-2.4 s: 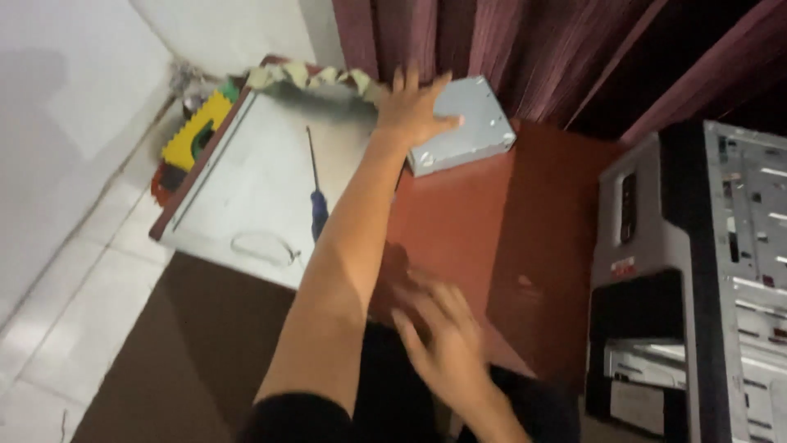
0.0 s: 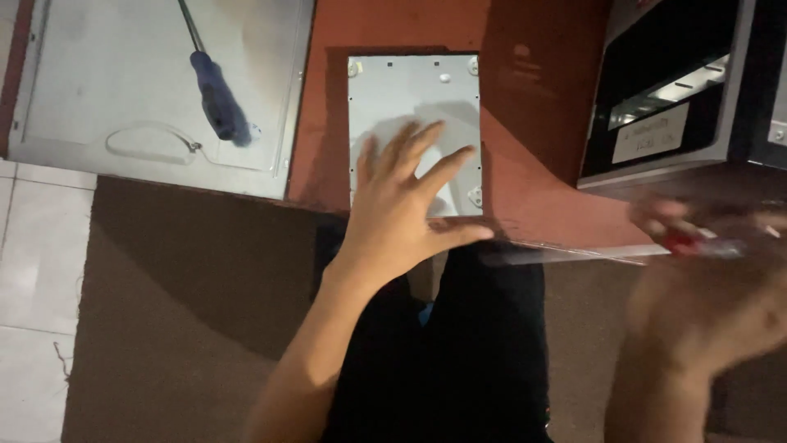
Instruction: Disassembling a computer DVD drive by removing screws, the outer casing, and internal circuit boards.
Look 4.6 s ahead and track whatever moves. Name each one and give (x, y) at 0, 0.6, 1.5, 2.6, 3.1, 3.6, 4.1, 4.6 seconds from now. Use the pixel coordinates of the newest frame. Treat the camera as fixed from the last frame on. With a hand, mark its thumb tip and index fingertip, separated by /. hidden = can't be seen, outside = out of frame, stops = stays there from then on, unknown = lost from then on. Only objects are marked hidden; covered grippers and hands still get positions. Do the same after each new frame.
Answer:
small red-handled screwdriver: (664, 249) (532, 169) (515, 183) (492, 172) hidden hidden hidden (410, 199)
small screw: (476, 196) hidden hidden hidden hidden hidden (508, 154) hidden
left hand: (489, 234)/(471, 154) (484, 199)/(492, 187) (492, 203)/(489, 194) (490, 199)/(486, 178) (467, 201)/(472, 205) (467, 191)/(471, 193) (501, 142)/(497, 140) (363, 240)/(371, 213)
right hand: (775, 234)/(745, 218) (594, 126)/(575, 141) (555, 118)/(551, 112) (493, 186)/(527, 147) (619, 197)/(561, 173) unknown

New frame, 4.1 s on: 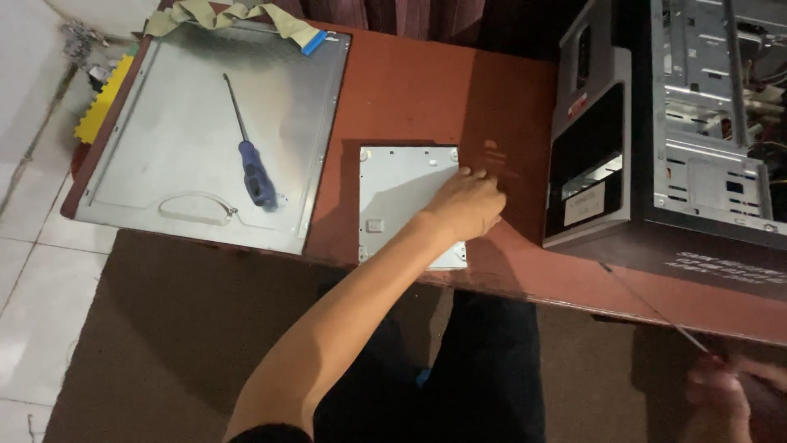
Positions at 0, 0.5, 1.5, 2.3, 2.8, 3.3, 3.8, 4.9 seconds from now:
small red-handled screwdriver: hidden (412, 234) (369, 225) hidden hidden (718, 398) (660, 326) (473, 113)
small screw: hidden hidden hidden hidden (377, 254) (444, 231) (490, 186) (476, 225)
left hand: (487, 206)/(484, 205) (377, 268)/(384, 246) (364, 255)/(366, 243) (365, 259)/(359, 247) (367, 261)/(373, 253) (444, 229)/(446, 227) (479, 183)/(486, 185) (453, 157)/(454, 153)

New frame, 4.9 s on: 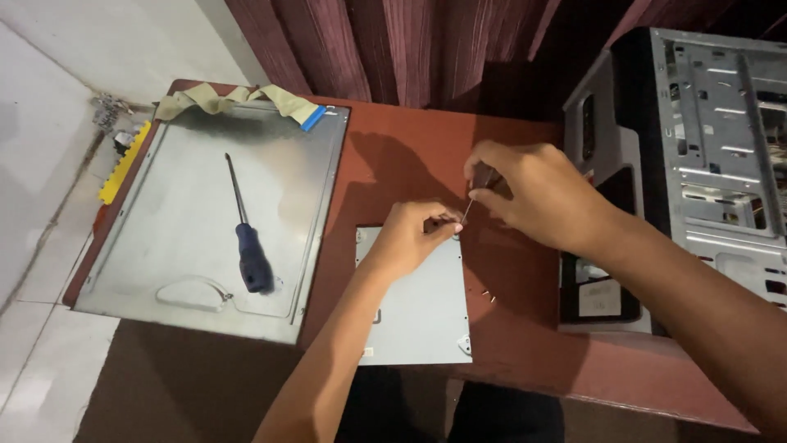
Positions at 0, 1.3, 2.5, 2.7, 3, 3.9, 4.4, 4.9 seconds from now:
small red-handled screwdriver: (475, 197) (477, 207) (525, 159) (548, 130) (548, 129) (552, 122) (470, 182) (368, 212)
small screw: (456, 235) hidden (464, 234) (467, 242) (461, 245) (487, 281) (494, 293) (494, 293)
left hand: (456, 230)/(458, 223) (461, 231)/(462, 221) (453, 236)/(456, 233) (451, 241)/(458, 234) (446, 240)/(452, 238) (476, 277)/(465, 278) (363, 230)/(375, 210) (365, 241)/(373, 236)
right hand: (476, 197)/(473, 170) (475, 201)/(484, 209) (536, 161)/(527, 154) (563, 131)/(555, 121) (567, 128)/(556, 121) (564, 122)/(553, 111) (475, 178)/(466, 148) (368, 214)/(364, 188)

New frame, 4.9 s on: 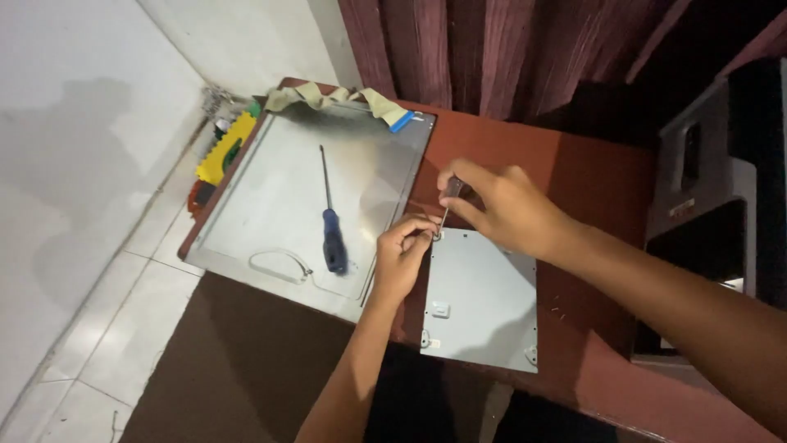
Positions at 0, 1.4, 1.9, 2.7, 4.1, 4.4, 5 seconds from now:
small red-handled screwdriver: (448, 203) (438, 205) (442, 213) (443, 212) outside outside (643, 430)
small screw: (438, 236) (438, 236) (437, 237) hidden (439, 228) (566, 286) (561, 297)
left hand: (432, 236)/(440, 232) (432, 236)/(435, 232) (432, 236)/(436, 226) (433, 235)/(426, 231) (436, 227)/(429, 222) (563, 283)/(555, 279) (508, 372)/(526, 304)
right hand: (447, 205)/(447, 181) (437, 203)/(428, 188) (445, 208)/(428, 206) (431, 216)/(429, 194) outside unknown

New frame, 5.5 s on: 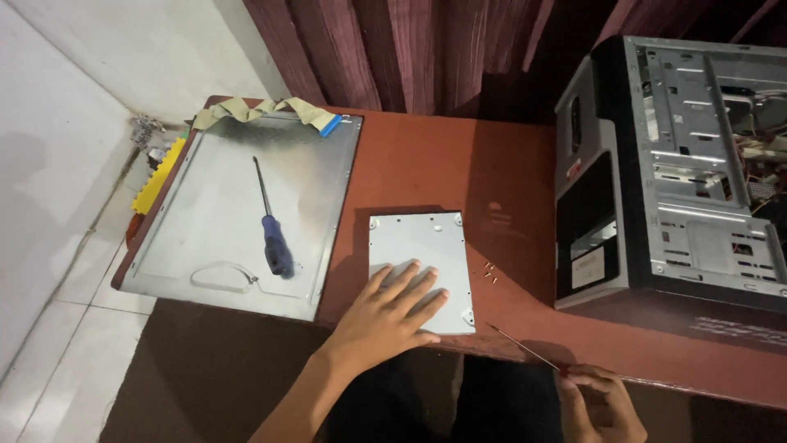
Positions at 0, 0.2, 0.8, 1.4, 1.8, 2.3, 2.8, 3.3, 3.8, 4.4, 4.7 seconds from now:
silver drive cover plate: (421, 273) (420, 271) (430, 233) (384, 133) (427, 177) (415, 181) stops
small red-handled screwdriver: (559, 369) (562, 370) (573, 373) (575, 386) (567, 364) (569, 324) (529, 346) stops
left hand: (437, 340)/(443, 293) (436, 339)/(445, 293) (432, 240)/(425, 231) (328, 113)/(335, 125) (404, 173)/(383, 175) (445, 333)/(432, 282) (443, 331)/(427, 279) (447, 331)/(431, 277) (445, 331)/(433, 285) (444, 345)/(434, 298) (450, 345)/(434, 301)
right hand: (562, 382)/(570, 385) (565, 382)/(571, 386) (576, 385)/(580, 385) (579, 400)/(578, 392) (584, 391)/(593, 384) (593, 348)/(595, 335) (464, 328)/(464, 310) (475, 310)/(477, 289) (458, 293)/(469, 267) (461, 277)/(470, 268) (406, 267)/(403, 262)

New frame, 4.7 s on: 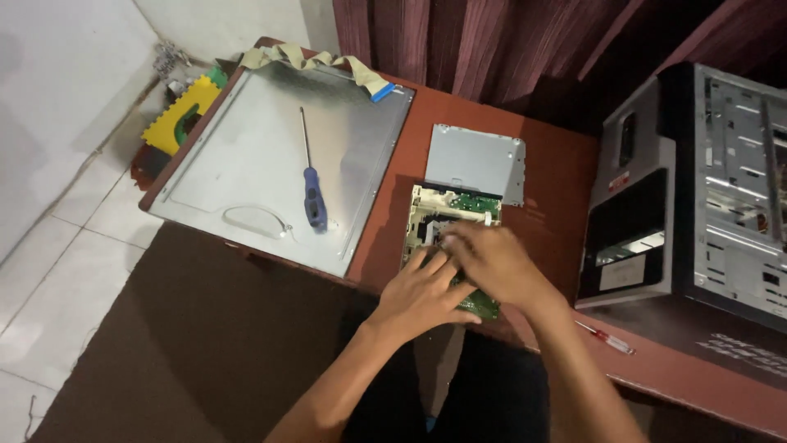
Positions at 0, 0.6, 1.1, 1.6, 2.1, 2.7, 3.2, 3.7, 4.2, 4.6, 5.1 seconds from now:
green circuit board: (457, 290) (457, 290) (457, 289) (431, 266) (442, 268) (447, 300) (474, 345) (483, 342) (484, 344) (416, 319) (358, 172)
small blue thermal pad: hidden hidden hidden hidden (457, 251) (466, 293) (499, 346) (498, 348) (488, 355) (510, 357) (532, 358)
left hand: (481, 322)/(472, 278) (476, 316)/(466, 280) (477, 318)/(470, 280) (437, 308)/(451, 246) (387, 268)/(419, 242) (453, 314)/(430, 260) (499, 348)/(468, 282) (508, 354)/(468, 319) (504, 363)/(469, 323) (410, 303)/(404, 292) (360, 158)/(355, 134)
right hand: (457, 240)/(451, 235) (430, 238)/(432, 246) (424, 242)/(432, 250) (496, 209)/(485, 209) (481, 290)/(473, 273) (490, 336)/(489, 317) (518, 399)/(521, 380) (509, 385)/(530, 352) (499, 374)/(505, 355) (531, 369)/(545, 367) (530, 367)/(535, 363)

